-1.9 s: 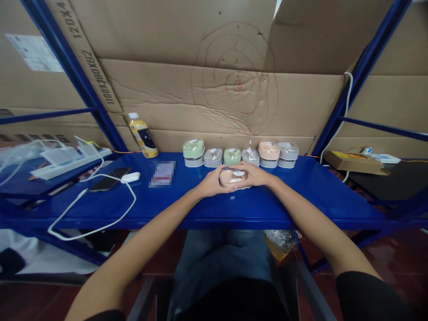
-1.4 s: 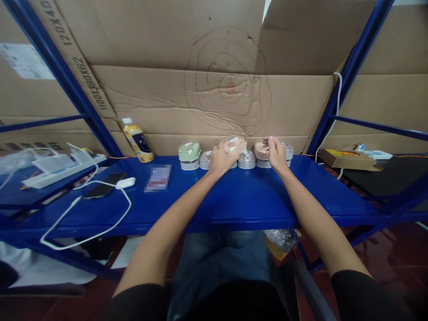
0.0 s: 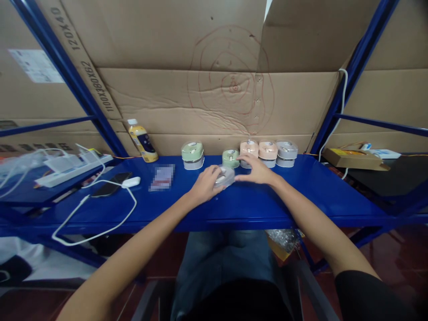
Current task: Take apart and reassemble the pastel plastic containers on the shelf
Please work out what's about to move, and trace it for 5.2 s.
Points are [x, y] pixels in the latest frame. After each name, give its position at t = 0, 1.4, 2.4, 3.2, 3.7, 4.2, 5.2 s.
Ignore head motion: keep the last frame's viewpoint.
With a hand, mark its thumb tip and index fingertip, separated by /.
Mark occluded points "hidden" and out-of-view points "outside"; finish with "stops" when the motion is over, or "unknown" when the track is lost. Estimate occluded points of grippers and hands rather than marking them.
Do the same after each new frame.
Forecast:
grey plastic container: [225, 177] [232, 177] [233, 180] [229, 146] [227, 150] stops
green plastic container: [193, 151] [193, 151] [193, 151] [193, 151] [193, 151] [190, 140] [232, 181]
left hand: [225, 186]/[225, 175] [231, 182]/[230, 169] [236, 192]/[233, 165] [235, 151]/[222, 143] [218, 146]/[205, 135] [199, 149]/[182, 137] [228, 192]/[233, 181]
right hand: [235, 178]/[235, 162] [241, 175]/[238, 157] [236, 193]/[226, 170] [300, 137]/[297, 140] [297, 145]/[290, 149] [300, 138]/[299, 140] [245, 163]/[246, 149]

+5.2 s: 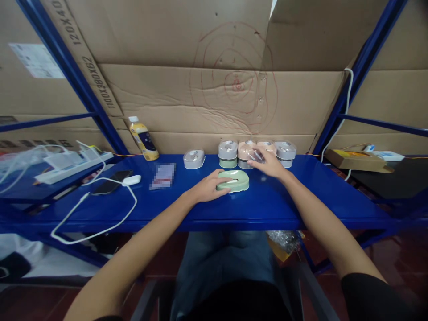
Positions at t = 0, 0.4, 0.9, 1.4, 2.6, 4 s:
green plastic container: [233, 181] [216, 155] [234, 178] [232, 178] [211, 159] [211, 159]
grey plastic container: [194, 159] [194, 159] [194, 159] [194, 159] [191, 159] [234, 180]
left hand: [230, 191]/[234, 181] [214, 166]/[216, 159] [234, 192]/[228, 164] [236, 192]/[230, 167] [202, 162]/[198, 148] [233, 189]/[233, 172]
right hand: [247, 163]/[248, 149] [252, 156]/[254, 145] [238, 188]/[230, 164] [234, 192]/[225, 168] [229, 174]/[228, 165] [243, 172]/[243, 158]

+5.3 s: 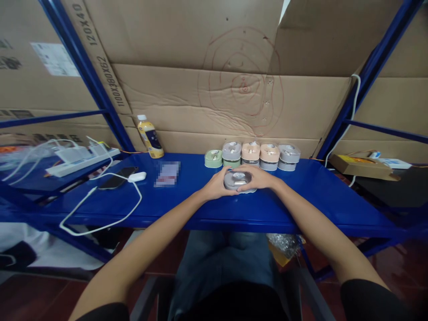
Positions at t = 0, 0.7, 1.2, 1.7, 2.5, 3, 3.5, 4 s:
peach plastic container: [251, 150] [251, 150] [244, 150] [232, 151] stops
grey plastic container: [232, 150] [232, 150] [225, 149] [213, 150] stops
green plastic container: [213, 159] [213, 159] [209, 162] [196, 162] stops
grey plastic container: [237, 179] [210, 145] [208, 149] [195, 149] stops
green plastic container: [231, 163] [231, 163] [225, 163] [213, 163] stops
grey plastic container: [251, 162] [251, 162] [244, 164] [232, 165] stops
peach plastic container: [270, 152] [270, 152] [263, 151] [251, 152] stops
grey plastic container: [269, 165] [269, 165] [262, 165] [250, 165] stops
grey plastic container: [290, 153] [290, 153] [282, 152] [271, 151] [270, 141] [238, 180] [238, 182] [217, 164]
grey plastic container: [288, 166] [288, 166] [281, 165] [268, 165] [269, 160] stops
left hand: [240, 194]/[236, 167] [216, 148]/[201, 145] [200, 147]/[199, 145] [189, 151]/[184, 145] [210, 152]/[203, 140] [236, 198]/[235, 166] [238, 193]/[239, 179] [215, 168]/[215, 166]
right hand: [238, 193]/[229, 171] [300, 148]/[296, 150] [288, 149]/[286, 148] unknown

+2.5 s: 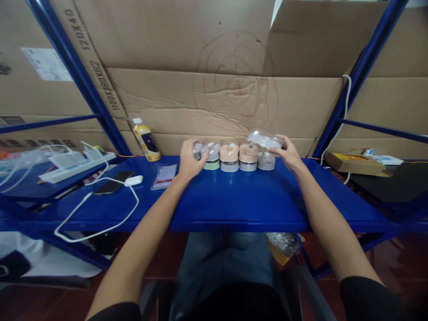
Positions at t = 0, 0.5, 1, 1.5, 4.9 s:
grey plastic container: [265, 141] [235, 181] [235, 183] [214, 166] [285, 160]
left hand: [207, 153]/[200, 142] [234, 198]/[233, 167] [236, 194]/[237, 179] [213, 169]/[212, 168] [243, 214]/[246, 206]
right hand: [268, 150]/[273, 138] [241, 196]/[232, 170] [249, 173]/[248, 160] [258, 176]/[256, 168] [281, 153]/[293, 151]

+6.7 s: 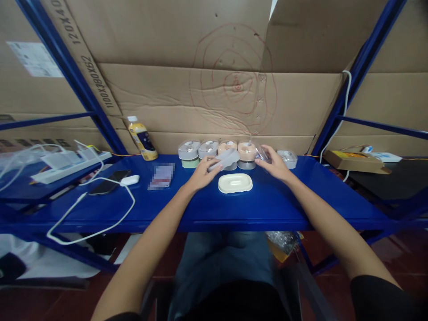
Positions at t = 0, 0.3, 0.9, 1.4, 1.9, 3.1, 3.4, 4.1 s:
grey plastic container: [225, 161] [234, 173] [242, 180] [242, 181] [243, 181] [265, 159] stops
left hand: [222, 166]/[224, 163] [233, 181]/[233, 174] [241, 196]/[236, 161] [240, 197]/[238, 164] [237, 193]/[234, 167] [234, 184]/[233, 176] stops
right hand: [255, 161]/[258, 147] [253, 168]/[252, 150] [244, 192]/[232, 171] [244, 192]/[233, 171] [246, 197]/[239, 171] [281, 154]/[291, 151] [277, 159]/[283, 155] [239, 154]/[250, 146]

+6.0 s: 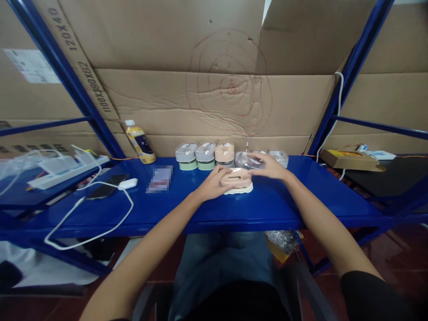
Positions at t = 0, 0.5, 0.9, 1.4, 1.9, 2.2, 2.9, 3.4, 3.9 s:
peach plastic container: [237, 179] [238, 179] [238, 180] [278, 148] stops
grey plastic container: [243, 159] [243, 159] [243, 159] [243, 159] [243, 159] [236, 163] [237, 166] [239, 170] [230, 180]
left hand: [235, 186]/[234, 173] [239, 195]/[230, 163] [237, 193]/[231, 166] [230, 177]/[226, 162] [229, 177]/[225, 164] [228, 176]/[225, 164] [232, 179]/[237, 177] [237, 178]/[237, 165] [234, 194]/[232, 166]
right hand: [248, 172]/[245, 156] [236, 191]/[228, 171] [243, 193]/[233, 170] [272, 147]/[286, 144] [243, 163]/[247, 149] [237, 172]/[243, 163] [240, 175]/[243, 165] [241, 178]/[247, 165] [238, 184]/[235, 165]

